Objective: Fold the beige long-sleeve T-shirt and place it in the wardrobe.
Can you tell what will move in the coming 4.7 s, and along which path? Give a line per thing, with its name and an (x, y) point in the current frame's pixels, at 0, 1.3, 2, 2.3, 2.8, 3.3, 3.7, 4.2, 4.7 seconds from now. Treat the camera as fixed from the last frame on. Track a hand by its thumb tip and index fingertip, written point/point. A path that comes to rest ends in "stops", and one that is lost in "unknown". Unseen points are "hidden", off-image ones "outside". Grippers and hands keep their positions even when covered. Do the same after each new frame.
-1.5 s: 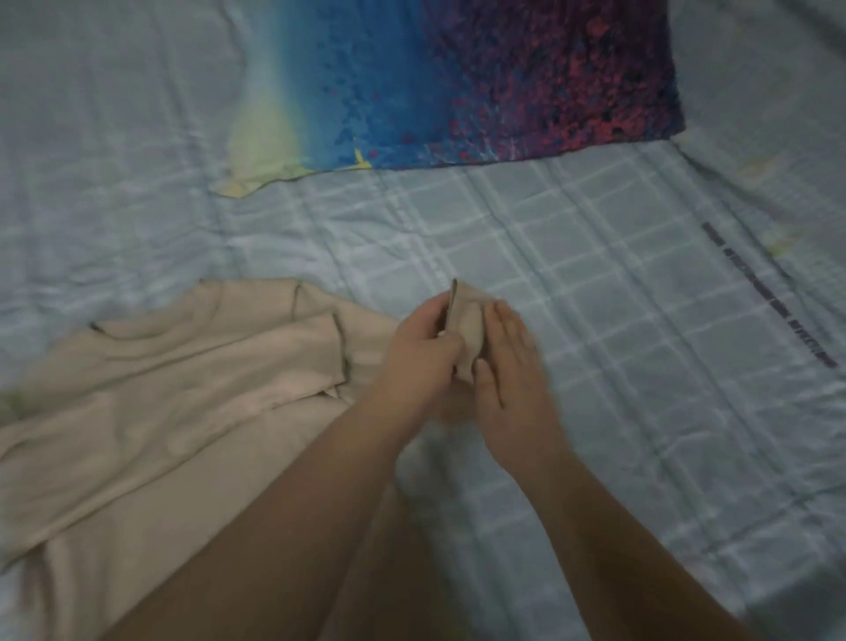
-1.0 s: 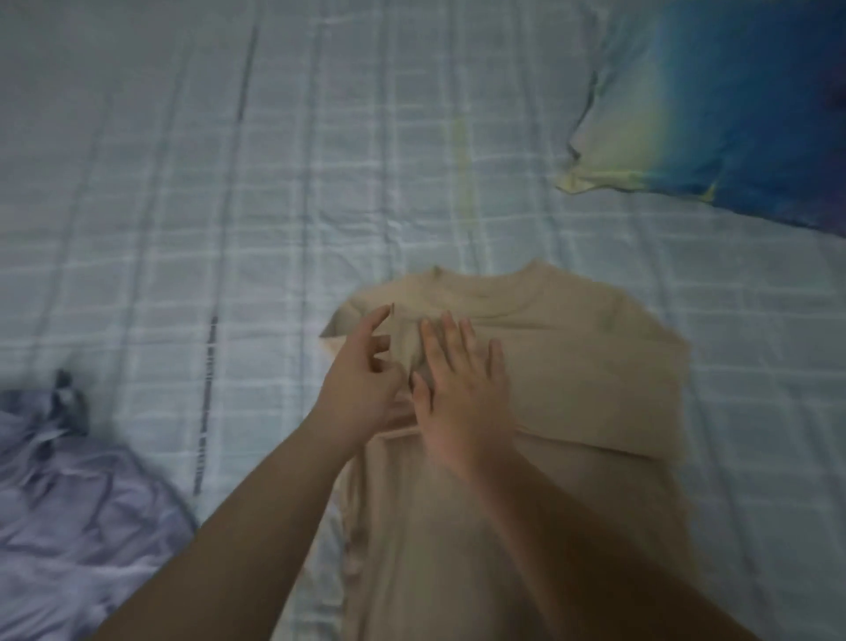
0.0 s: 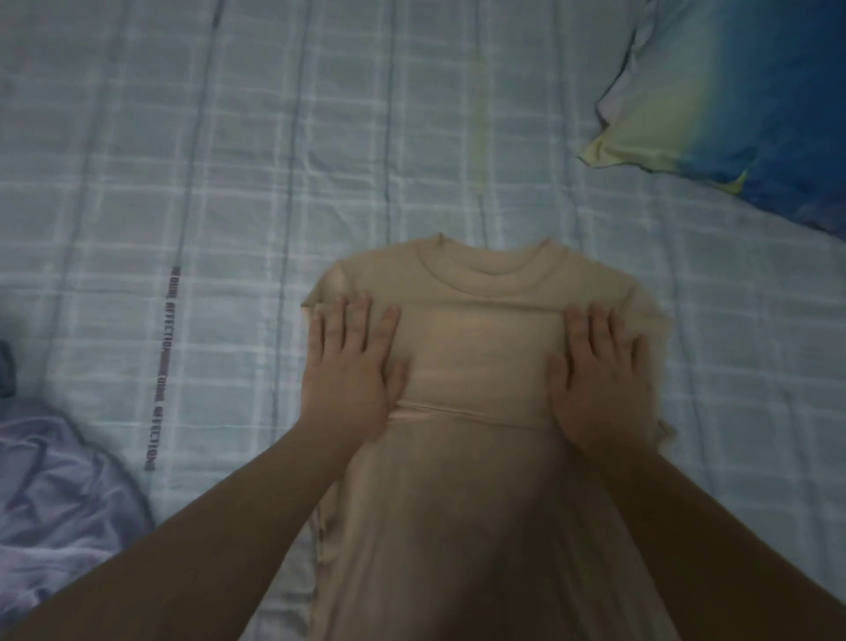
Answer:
beige long-sleeve T-shirt: (482, 469) (515, 547) outside outside outside (536, 631) (500, 499) (497, 497) (497, 487)
left hand: (401, 359)/(389, 312) outside outside outside outside (234, 516)/(255, 550) (313, 378)/(334, 378) (363, 408)/(360, 376) (402, 428)/(390, 374)
right hand: (558, 352)/(577, 315) outside outside outside outside (768, 499)/(764, 502) (663, 381)/(655, 378) (624, 409)/(618, 377) (595, 422)/(600, 375)

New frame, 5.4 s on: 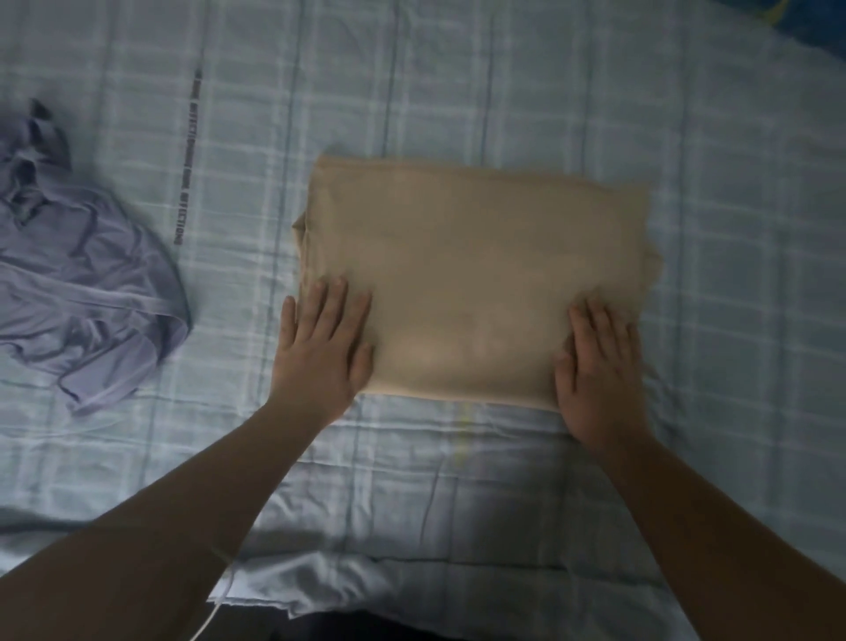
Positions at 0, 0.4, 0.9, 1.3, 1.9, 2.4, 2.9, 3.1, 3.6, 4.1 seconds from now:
beige long-sleeve T-shirt: (476, 284) (472, 286) (487, 276) (479, 276) (376, 262) (354, 267) (365, 269) (372, 271) (373, 281) (373, 353)
left hand: (365, 344)/(360, 296) (521, 305)/(531, 272) (667, 271)/(633, 236) (640, 254)/(671, 205) (314, 196)/(334, 144) (282, 221)/(297, 176) (340, 350)/(345, 301) (347, 391)/(346, 311) (336, 387)/(343, 326) (331, 458)/(355, 408)
right hand: (566, 349)/(580, 306) (619, 376)/(640, 354) (618, 367)/(631, 373) (614, 375)/(624, 373) (293, 352)/(304, 309) (263, 374)/(273, 320) (377, 356)/(382, 308) (378, 384)/(396, 317) (410, 399)/(405, 331) (418, 468)/(407, 415)

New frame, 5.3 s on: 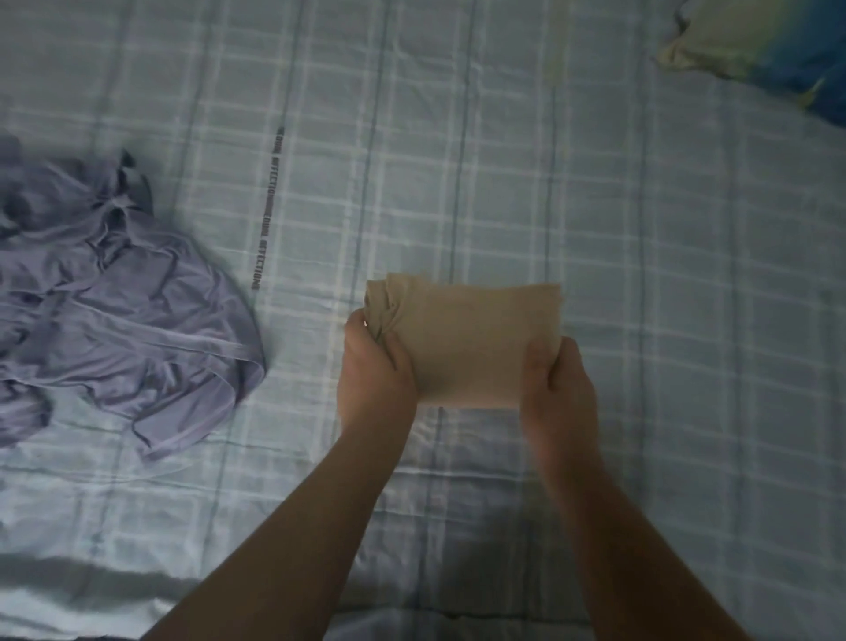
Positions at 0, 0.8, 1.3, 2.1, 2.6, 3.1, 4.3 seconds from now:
beige long-sleeve T-shirt: (467, 344) (455, 358) (455, 353) (485, 368) hidden hidden hidden
left hand: (389, 334)/(371, 312) (439, 364)/(426, 315) (433, 346)/(419, 298) (402, 319)/(400, 338) unknown
right hand: (538, 343)/(535, 360) (477, 359)/(490, 315) (483, 343)/(496, 301) (553, 326)/(537, 354) unknown

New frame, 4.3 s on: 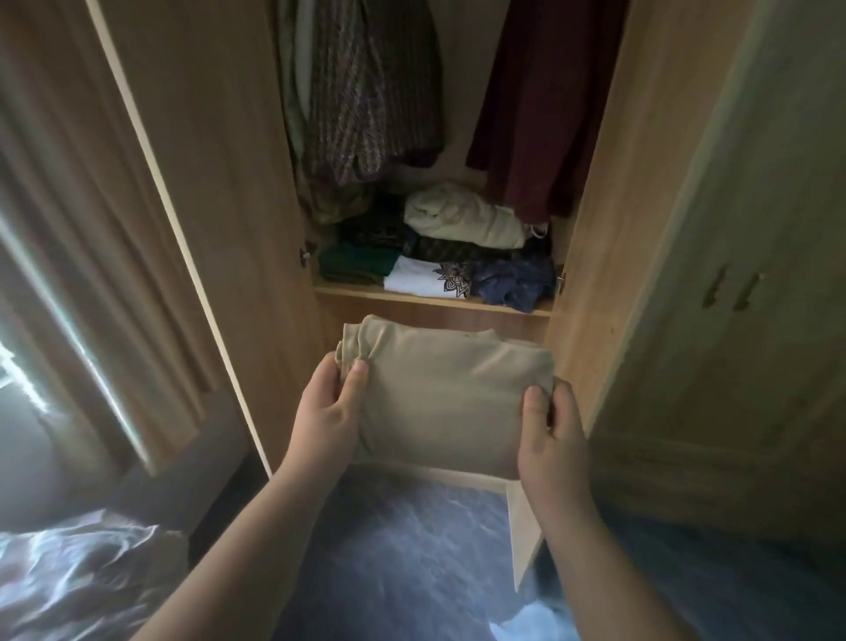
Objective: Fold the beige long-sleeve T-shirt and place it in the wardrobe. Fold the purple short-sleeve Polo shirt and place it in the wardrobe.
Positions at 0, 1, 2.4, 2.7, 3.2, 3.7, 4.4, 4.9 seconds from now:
beige long-sleeve T-shirt: (446, 399) (419, 238) (431, 253) (432, 242) (419, 242) hidden hidden hidden
left hand: (359, 360)/(370, 369) (395, 241)/(394, 233) (427, 262)/(426, 256) (431, 253)/(428, 243) (481, 343)/(498, 324) outside outside outside
right hand: (534, 386)/(526, 388) (462, 247)/(456, 255) (436, 260)/(440, 257) (445, 255)/(450, 252) (505, 356)/(532, 344) outside unknown

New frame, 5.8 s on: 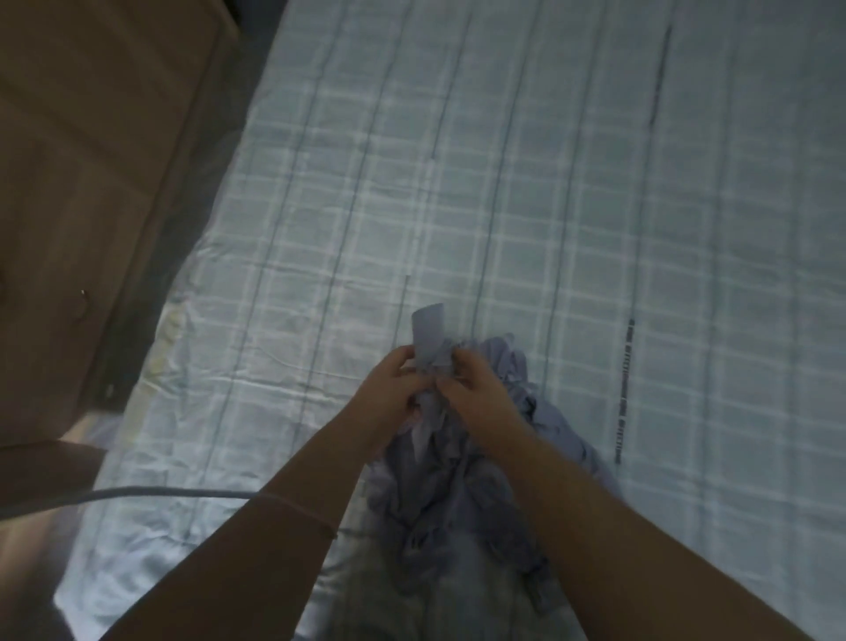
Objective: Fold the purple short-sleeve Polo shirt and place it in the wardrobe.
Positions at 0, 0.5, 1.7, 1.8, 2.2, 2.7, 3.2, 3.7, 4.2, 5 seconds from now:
purple short-sleeve polo shirt: (456, 463) (549, 495) hidden hidden hidden hidden hidden hidden hidden hidden
left hand: (441, 378)/(439, 362) (495, 517)/(540, 486) unknown
right hand: (437, 374)/(435, 365) (675, 537)/(666, 521) unknown

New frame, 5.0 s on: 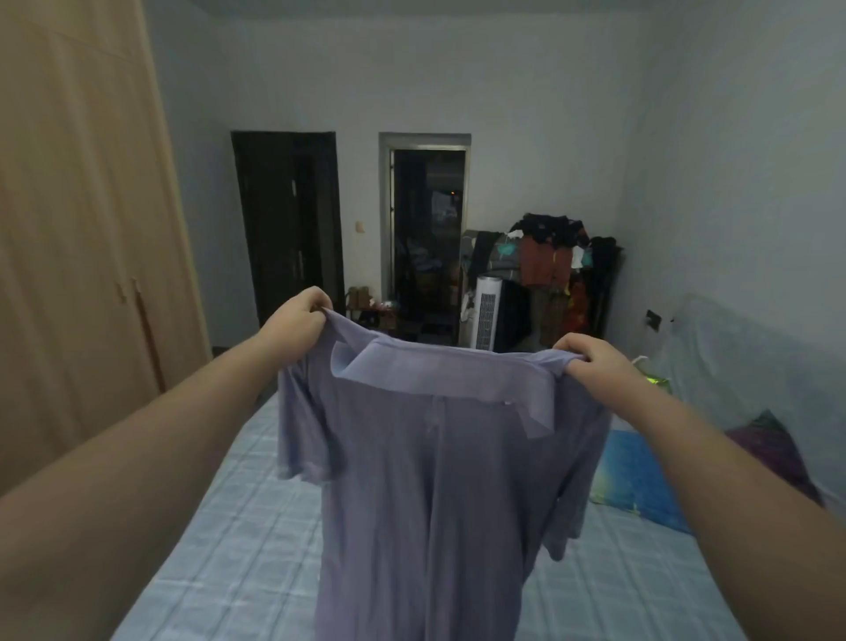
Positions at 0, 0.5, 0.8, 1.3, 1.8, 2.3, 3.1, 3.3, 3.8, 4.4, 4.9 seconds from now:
purple short-sleeve polo shirt: (430, 496) (350, 542) (218, 604) outside outside (471, 579) (452, 609) (453, 604) (457, 624) stops
left hand: (316, 315)/(331, 318) (260, 336)/(255, 348) (185, 326)/(158, 337) (98, 408)/(107, 424) (208, 397)/(203, 419) (370, 448)/(376, 449) (405, 506)/(402, 506) (405, 505)/(404, 500) (440, 531)/(441, 515) (434, 543)/(435, 526) outside
right hand: (564, 364)/(551, 365) (541, 350)/(537, 357) (519, 320)/(510, 332) (515, 357)/(525, 371) (576, 396)/(595, 410) (563, 439)/(571, 447) (510, 510)/(515, 514) (508, 511)/(507, 507) (476, 533)/(479, 519) (477, 539)/(479, 524) outside

